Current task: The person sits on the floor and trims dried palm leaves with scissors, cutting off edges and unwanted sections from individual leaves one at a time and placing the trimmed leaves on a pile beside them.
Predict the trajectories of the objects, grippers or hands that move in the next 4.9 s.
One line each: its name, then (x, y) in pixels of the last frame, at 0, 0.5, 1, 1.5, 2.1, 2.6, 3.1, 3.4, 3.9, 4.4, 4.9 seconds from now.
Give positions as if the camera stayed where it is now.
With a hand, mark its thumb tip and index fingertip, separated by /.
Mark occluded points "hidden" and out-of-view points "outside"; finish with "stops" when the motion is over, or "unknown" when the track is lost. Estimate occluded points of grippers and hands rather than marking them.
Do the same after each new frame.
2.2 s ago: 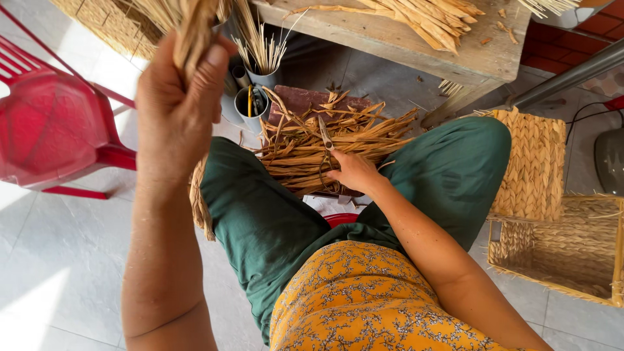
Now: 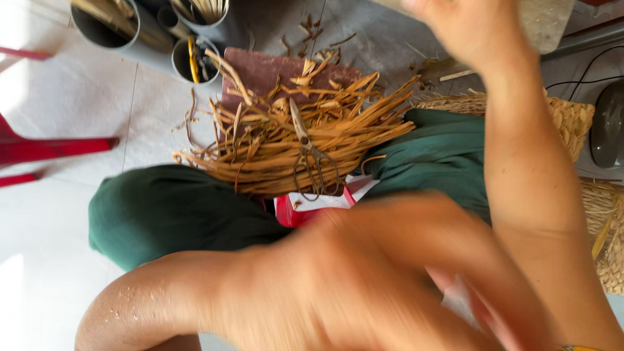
metal scissors: (307, 146) (305, 139) (300, 133) (414, 105) (461, 100) (411, 102) (358, 105) (359, 110) (356, 112) (398, 106) (448, 110)
small bunch of dried leaf strips: hidden hidden hidden hidden hidden (402, 117) (366, 129) (354, 120) (368, 123) (354, 114) hidden

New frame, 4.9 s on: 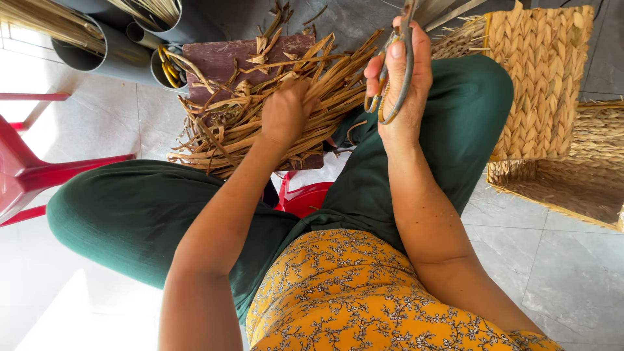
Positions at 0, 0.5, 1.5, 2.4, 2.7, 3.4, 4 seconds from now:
metal scissors: (401, 49) (397, 52) (392, 48) (359, 53) (347, 46) (349, 66) (301, 90)
large pile of dried leaves: (268, 115) (273, 117) (249, 96) (264, 103) (260, 120) stops
small bunch of dried leaf strips: hidden hidden hidden (221, 67) (226, 114) (259, 144) (245, 118)
left hand: (316, 100)/(307, 89) (302, 135)/(292, 114) (223, 119)/(199, 103) (236, 68)/(227, 63) (252, 112)/(249, 105) (276, 147)/(272, 132) (263, 116)/(270, 115)
right hand: (400, 47)/(398, 23) (397, 44)/(392, 24) (394, 43)/(387, 26) (349, 62)/(351, 42) (332, 77)/(348, 33) (325, 104)/(339, 49) (292, 136)/(311, 83)

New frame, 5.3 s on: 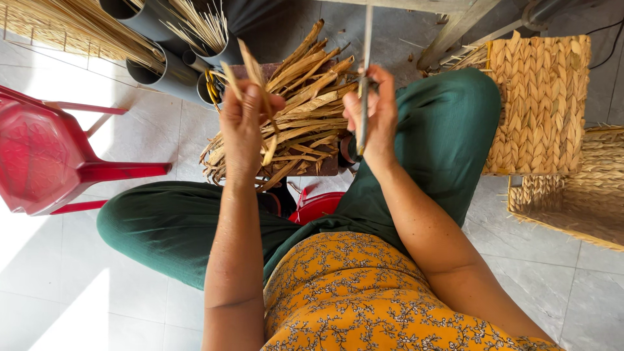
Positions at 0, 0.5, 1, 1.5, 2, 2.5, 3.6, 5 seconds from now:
metal scissors: (365, 80) (370, 78) (371, 74) (365, 76) (309, 104) (311, 104) (395, 78) (390, 72)
small bunch of dried leaf strips: (250, 90) (286, 93) (286, 97) (306, 122) (268, 106) (269, 101) (313, 120) (281, 125)
left hand: (253, 86)/(265, 89) (304, 89)/(293, 93) (300, 99)/(286, 104) (317, 128)/(314, 125) (281, 108)/(286, 104) (283, 100)/(289, 96) (318, 124)/(310, 119) (296, 134)/(292, 124)
right hand: (346, 95)/(361, 71) (357, 83)/(363, 67) (347, 91)/(370, 61) (340, 102)/(360, 63) (304, 141)/(316, 98) (301, 138)/(316, 101) (392, 75)/(390, 59) (355, 94)/(384, 59)

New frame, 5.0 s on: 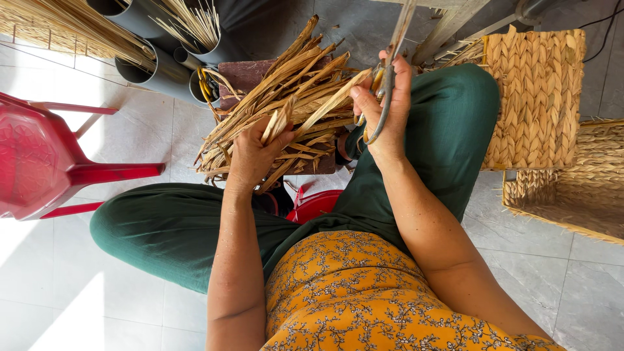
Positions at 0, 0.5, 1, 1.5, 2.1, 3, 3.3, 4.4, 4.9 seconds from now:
metal scissors: (388, 68) (331, 89) (310, 99) (315, 100) (360, 79) (391, 73) (382, 72) (326, 102) (390, 74)
small bunch of dried leaf strips: (278, 124) (271, 99) (268, 99) (268, 97) (270, 97) (306, 106) (280, 99) (245, 99) (288, 107)
left hand: (293, 133)/(289, 123) (295, 104)/(298, 101) (292, 103)/(295, 100) (291, 100)/(294, 98) (280, 100)/(282, 102) (301, 110)/(297, 107) (292, 107)/(291, 105) (265, 106)/(255, 92) (297, 115)/(287, 107)
right hand: (354, 91)/(382, 55) (312, 121)/(335, 79) (295, 136)/(317, 93) (302, 131)/(320, 96) (340, 98)/(357, 75) (379, 74)/(385, 59) (360, 83)/(376, 61) (318, 127)/(325, 94) (381, 78)/(380, 62)

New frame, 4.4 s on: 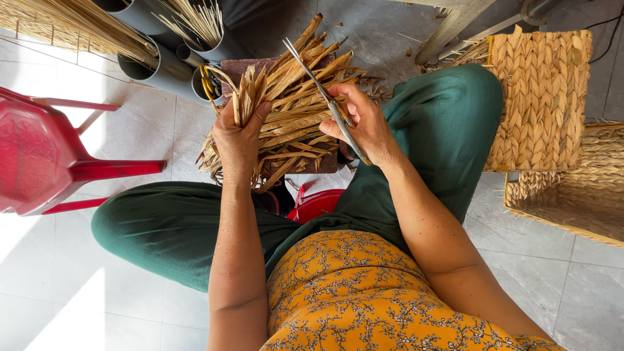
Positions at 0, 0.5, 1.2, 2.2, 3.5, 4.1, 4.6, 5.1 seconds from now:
metal scissors: (330, 101) (394, 74) (390, 73) (322, 96) (343, 87) (343, 87) (337, 94) (335, 93)
small bunch of dried leaf strips: (248, 98) (291, 105) (306, 103) (264, 94) (297, 101) (303, 104) (307, 104) (283, 99)
left hand: (268, 104)/(258, 90) (300, 113)/(290, 106) (301, 108)/(296, 109) (282, 102)/(278, 93) (311, 114)/(311, 107) (315, 120)/(315, 113) (321, 117)/(318, 106) (300, 113)/(301, 108)
right hand: (321, 126)/(328, 93) (385, 78)/(384, 62) (379, 77)/(379, 59) (311, 126)/(324, 90) (326, 112)/(345, 76) (326, 109)/(347, 74) (323, 112)/(342, 78) (315, 120)/(333, 79)

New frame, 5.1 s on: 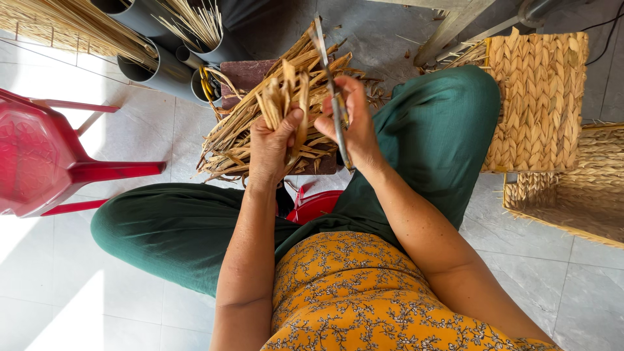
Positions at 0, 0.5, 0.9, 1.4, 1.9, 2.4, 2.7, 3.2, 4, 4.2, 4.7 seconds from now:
metal scissors: (333, 95) (308, 105) (311, 107) (311, 106) (347, 88) (356, 90) (326, 101) (316, 113) (414, 75) (412, 72) (387, 72)
small bunch of dried leaf strips: (282, 100) (268, 100) (268, 97) (269, 99) (291, 109) (306, 114) (260, 104) (251, 105) (318, 113) (319, 107) (285, 99)
left hand: (299, 115)/(300, 109) (287, 107)/(287, 101) (286, 104)/(287, 99) (288, 108)/(288, 102) (303, 122)/(307, 116) (317, 125)/(316, 116) (280, 112)/(279, 105) (271, 114)/(269, 104) (328, 124)/(324, 118) (328, 126)/(326, 116) (303, 114)/(302, 109)
right hand: (314, 121)/(332, 81) (297, 138)/(311, 101) (300, 137)/(312, 105) (299, 135)/(313, 102) (325, 115)/(341, 79) (328, 111)/(351, 75) (318, 131)/(326, 90) (314, 143)/(315, 105) (409, 73)/(409, 56) (405, 73)/(405, 57) (358, 92)/(382, 59)

